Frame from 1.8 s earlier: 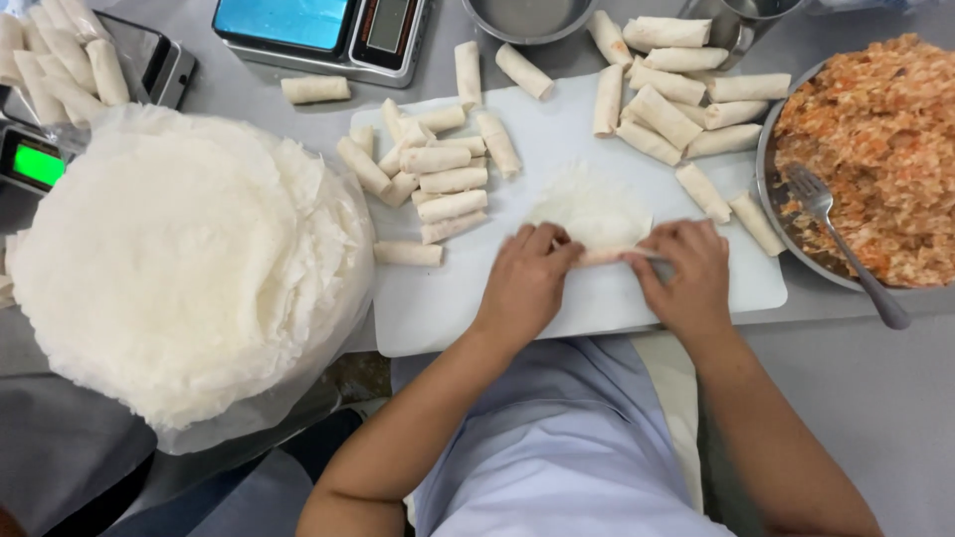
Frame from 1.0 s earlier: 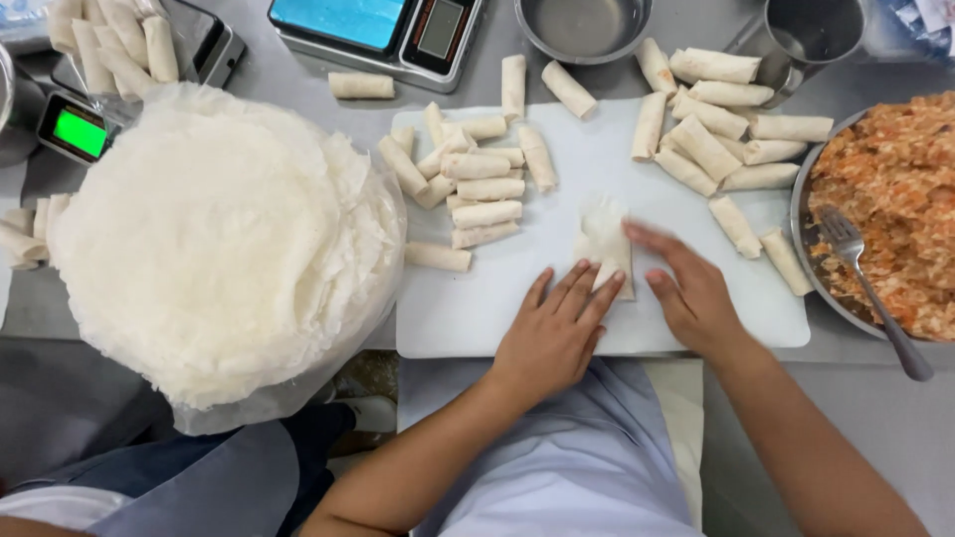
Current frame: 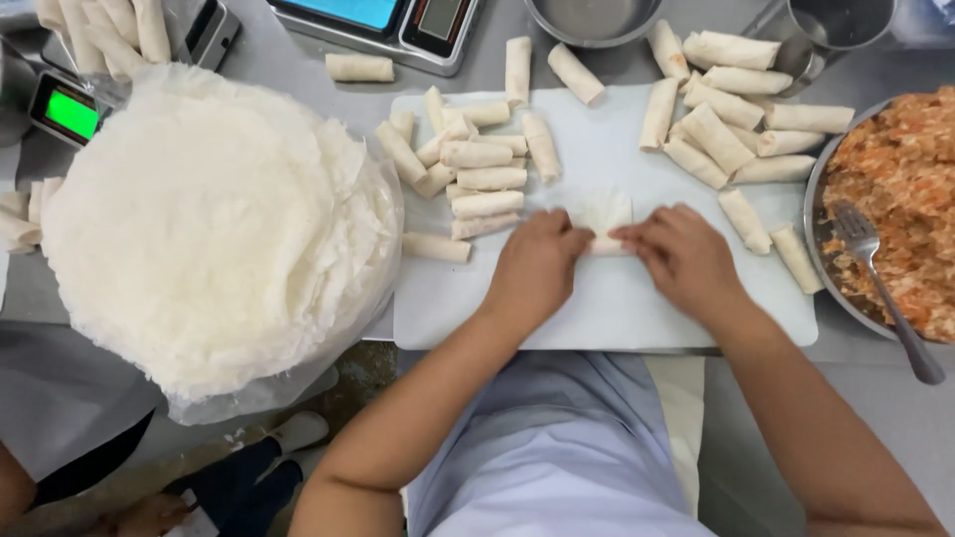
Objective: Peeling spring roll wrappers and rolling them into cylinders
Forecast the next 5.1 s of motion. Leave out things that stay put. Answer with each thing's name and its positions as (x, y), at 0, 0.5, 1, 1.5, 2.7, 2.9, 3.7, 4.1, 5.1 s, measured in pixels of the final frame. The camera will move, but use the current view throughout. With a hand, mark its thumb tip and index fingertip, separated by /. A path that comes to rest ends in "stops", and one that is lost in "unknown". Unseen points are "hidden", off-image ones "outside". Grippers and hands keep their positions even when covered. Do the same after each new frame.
spring roll wrapper rolled around filling: (603, 233) (608, 205) (610, 222) hidden (621, 113) stops
metal fork: (880, 283) (880, 283) (880, 283) (880, 283) (878, 275) (869, 286) (680, 294) (745, 301) (885, 303)
spring roll wrapper rolled around filling: hidden hidden hidden (196, 221) (618, 258) (613, 256) (610, 263) (608, 266) (619, 256)
left hand: (581, 245)/(587, 244) (573, 222)/(583, 191) (592, 244)/(592, 188) (324, 255)/(265, 205) (604, 320)/(626, 298) (610, 354)/(627, 296) (560, 335)/(594, 323) (589, 316)/(587, 317) (576, 266)/(596, 254)
right hand: (623, 245)/(623, 235) (620, 224)/(628, 194) (613, 250)/(622, 187) (541, 159)/(552, 92) (881, 326)/(916, 343) (895, 344)/(887, 332) (735, 334)/(700, 330) (793, 328)/(774, 302) (656, 266)/(680, 260)

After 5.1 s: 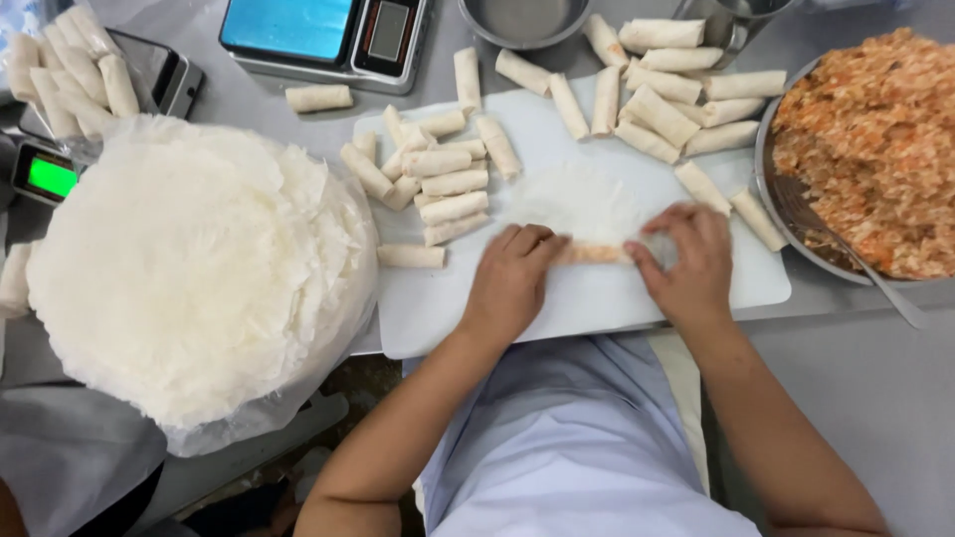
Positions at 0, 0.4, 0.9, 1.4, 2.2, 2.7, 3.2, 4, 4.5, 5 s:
spring roll wrapper rolled around filling: (569, 106) (569, 106) (569, 106) (484, 163) (492, 175) stops
finished white spring roll: (524, 72) (524, 72) (524, 72) (424, 99) (385, 121) stops
spring roll wrapper rolled around filling: (589, 239) (560, 227) (569, 220) (566, 233) (569, 216) (573, 225) (571, 210) (575, 229) (587, 236) (382, 142)
left hand: (549, 253)/(566, 240) (523, 259)/(534, 239) (578, 306)/(577, 246) (573, 301)/(574, 246) (573, 302)/(580, 243) (547, 268)/(568, 253) (546, 222)/(558, 211) (541, 246)/(556, 220) (562, 247)/(567, 198) (270, 280)/(265, 280)
right hand: (627, 243)/(649, 234) (576, 260)/(574, 245) (576, 189)/(564, 159) (445, 121)/(452, 96) (552, 216)/(539, 156) (588, 255)/(588, 243) (592, 219)/(591, 213) (585, 247)/(585, 215) (577, 262)/(574, 205) (358, 242)/(331, 161)

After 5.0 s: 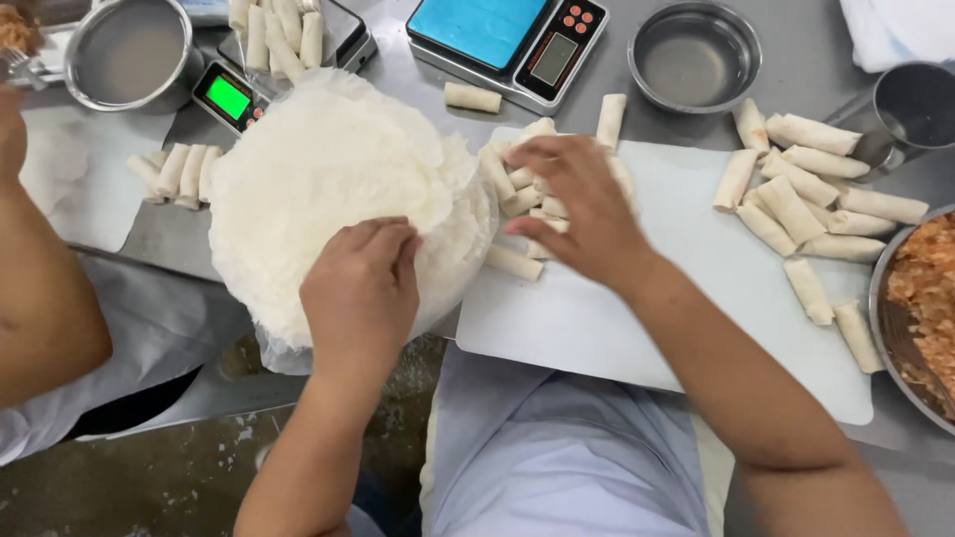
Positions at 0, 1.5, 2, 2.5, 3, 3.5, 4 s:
metal fork: (952, 385) (952, 385) (952, 385) (945, 401) outside (912, 350) (853, 335)
spring roll wrapper rolled around filling: (346, 201) (693, 306) stops
left hand: (415, 240)/(411, 238) (655, 351)/(675, 323) (660, 351)/(634, 278) (676, 404)/(708, 340) (682, 394)/(701, 333) (683, 390)/(699, 331) (652, 333)/(660, 333)
right hand: (501, 232)/(506, 156) (873, 116)/(872, 126) (634, 304)/(639, 244) (938, 408)/(954, 434) outside (924, 390)/(906, 373) (896, 422)/(868, 404)

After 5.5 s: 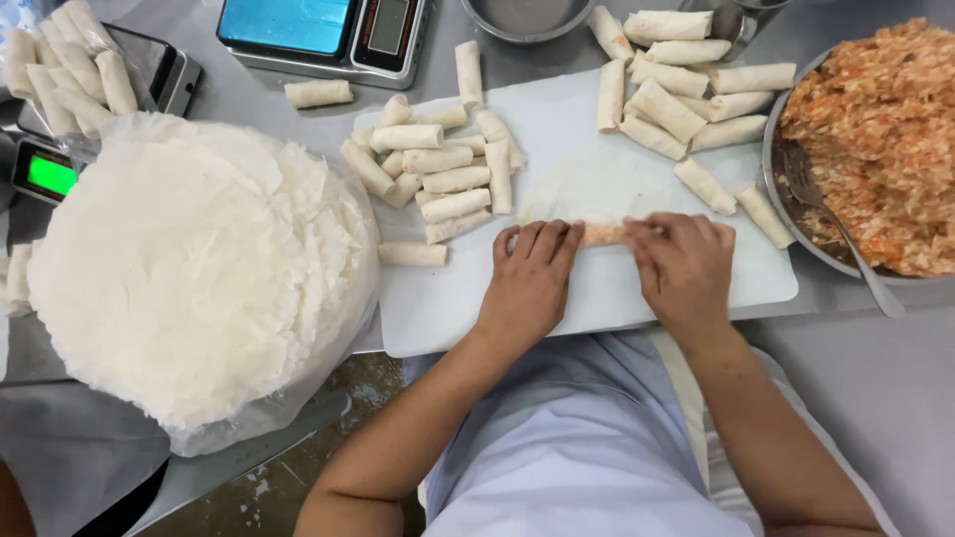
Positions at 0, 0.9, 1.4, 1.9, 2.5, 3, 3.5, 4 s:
spring roll wrapper rolled around filling: (600, 221) (581, 226) (586, 218) (585, 203) (595, 174) (603, 245) (412, 164) (403, 161)
left hand: (561, 267)/(579, 228) (593, 306)/(594, 239) (565, 234)/(581, 230) (563, 201)/(567, 196) (568, 183)/(578, 155) (584, 244)/(586, 183) (255, 271)/(247, 274) (171, 276)/(160, 261)
right hand: (627, 236)/(632, 237) (620, 243)/(594, 194) (594, 238)/(600, 223) (602, 202)/(603, 190) (608, 188)/(606, 157) (588, 266)/(587, 223) (394, 225)/(379, 169) (209, 216)/(283, 241)

